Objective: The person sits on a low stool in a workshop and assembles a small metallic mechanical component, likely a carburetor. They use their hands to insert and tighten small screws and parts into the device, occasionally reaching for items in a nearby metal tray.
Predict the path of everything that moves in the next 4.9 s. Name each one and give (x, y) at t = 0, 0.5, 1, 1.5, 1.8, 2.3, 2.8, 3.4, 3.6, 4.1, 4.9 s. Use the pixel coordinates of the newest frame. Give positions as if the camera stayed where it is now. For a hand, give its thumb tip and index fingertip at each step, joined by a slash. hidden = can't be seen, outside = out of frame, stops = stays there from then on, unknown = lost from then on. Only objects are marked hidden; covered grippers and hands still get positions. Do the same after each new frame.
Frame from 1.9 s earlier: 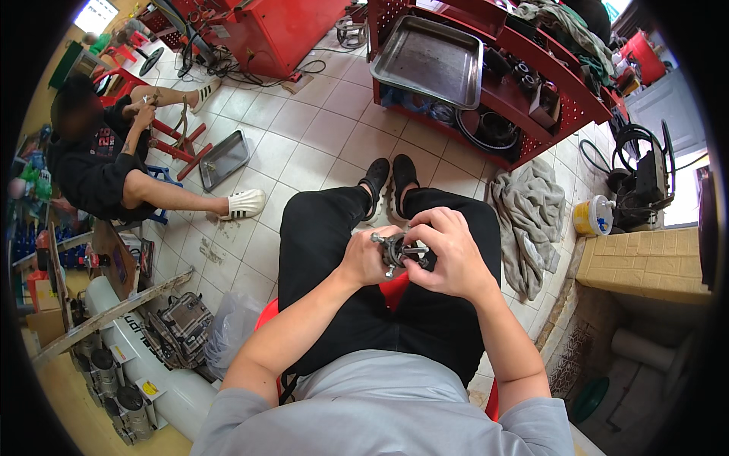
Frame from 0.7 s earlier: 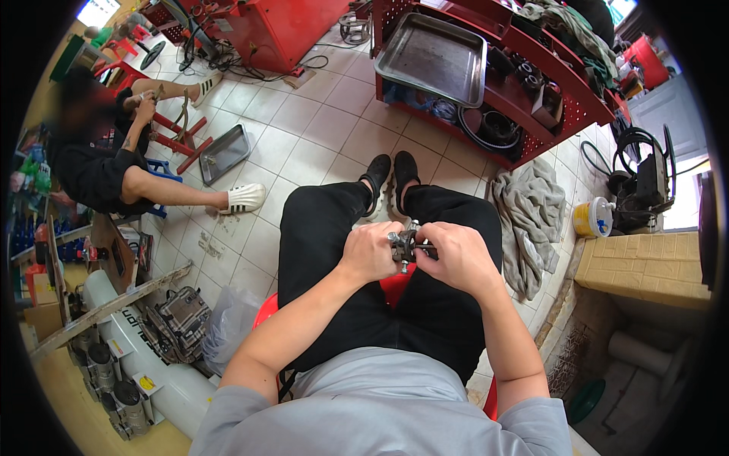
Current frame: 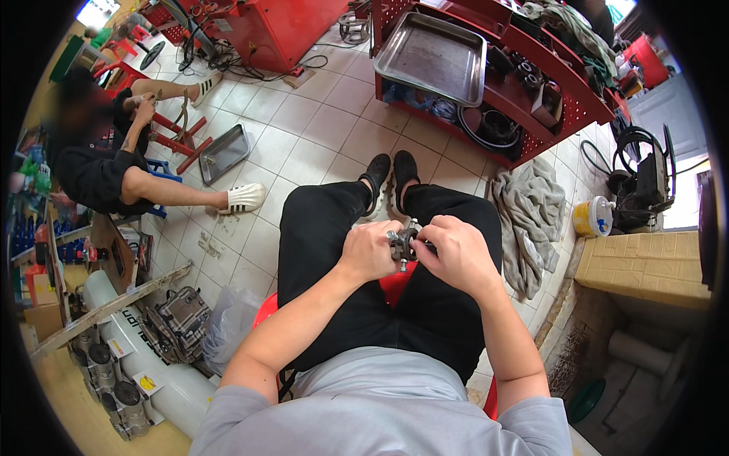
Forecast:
metal cylindrical assembly with bolts: (399, 244) (399, 245) (398, 244) (399, 245) (399, 245) (399, 244) (398, 245) (397, 246) (396, 245) (396, 245) (385, 223)
right hand: (422, 248)/(427, 240) (421, 249)/(426, 239) (421, 249)/(425, 239) (421, 249)/(427, 240) (422, 249)/(425, 239) (420, 250)/(425, 241) (422, 250)/(426, 241) (419, 251)/(423, 244) (419, 251)/(422, 243) (415, 250)/(420, 244) (398, 241)/(403, 207)

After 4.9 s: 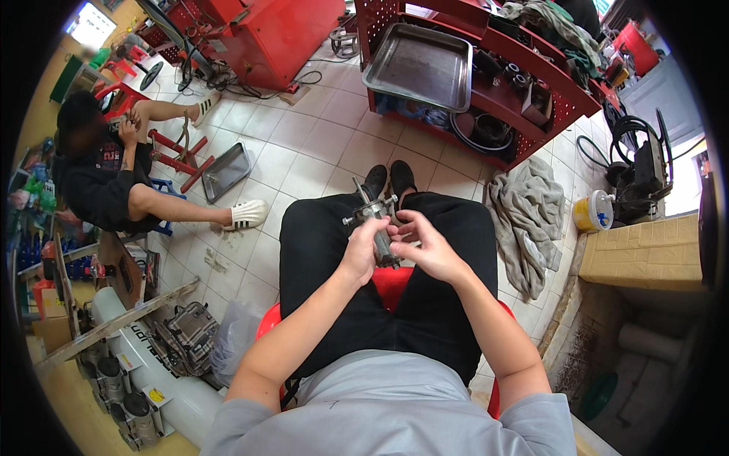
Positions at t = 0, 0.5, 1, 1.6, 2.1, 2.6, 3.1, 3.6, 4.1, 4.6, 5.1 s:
metal cylindrical assembly with bolts: (379, 231) (379, 203) (380, 212) (386, 212) (394, 223) (410, 209) (404, 210) (391, 222) (391, 220) (388, 220) (386, 215)
left hand: (382, 219)/(390, 219) (365, 188)/(383, 194) (363, 192)/(394, 197) (401, 225)/(397, 218) (412, 235)/(401, 201) (398, 230)/(390, 189) (406, 239)/(393, 196) (404, 235)/(403, 224) (405, 226)/(401, 226) (402, 226)/(397, 226) (402, 225)/(394, 221)
right hand: (392, 248)/(396, 214) (386, 247)/(406, 202) (379, 253)/(393, 264) (418, 226)/(417, 229) (424, 211)/(423, 239) (437, 204)/(430, 230) (430, 212)/(427, 236) (418, 210)/(417, 241) (420, 205)/(409, 228) (412, 210)/(416, 224) (415, 209)/(420, 218)

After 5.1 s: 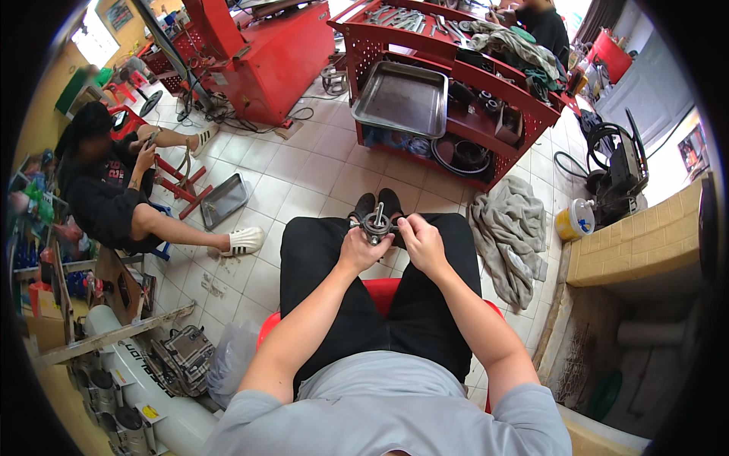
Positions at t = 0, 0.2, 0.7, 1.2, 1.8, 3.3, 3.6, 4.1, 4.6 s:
metal cylindrical assembly with bolts: (376, 229) (377, 233) (386, 243) stops
right hand: (401, 221)/(405, 230) (393, 232)/(400, 228) (400, 241)/(401, 236) (407, 245)/(416, 247) (408, 237)/(414, 243) (413, 235)/(406, 235) stops

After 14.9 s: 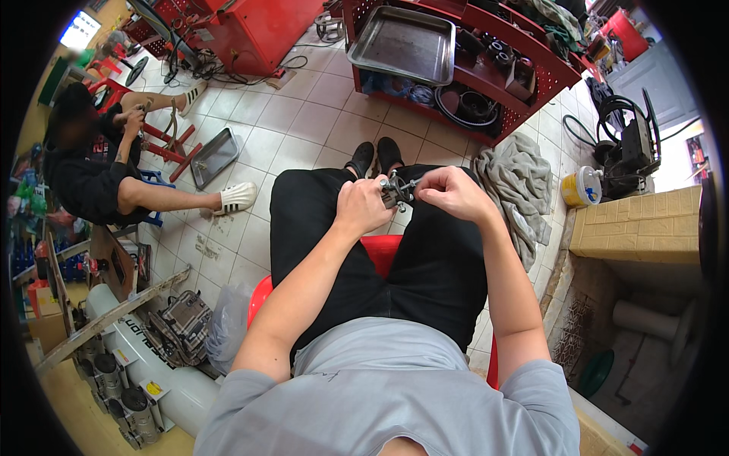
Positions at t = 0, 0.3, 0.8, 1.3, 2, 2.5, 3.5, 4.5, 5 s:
right hand: (423, 198)/(413, 185) (425, 195)/(417, 186) (427, 191)/(429, 188) (423, 173)/(408, 165) (424, 167)/(409, 170) (424, 165)/(410, 159) (424, 166)/(412, 160) (423, 167)/(412, 167) (422, 166)/(413, 167)

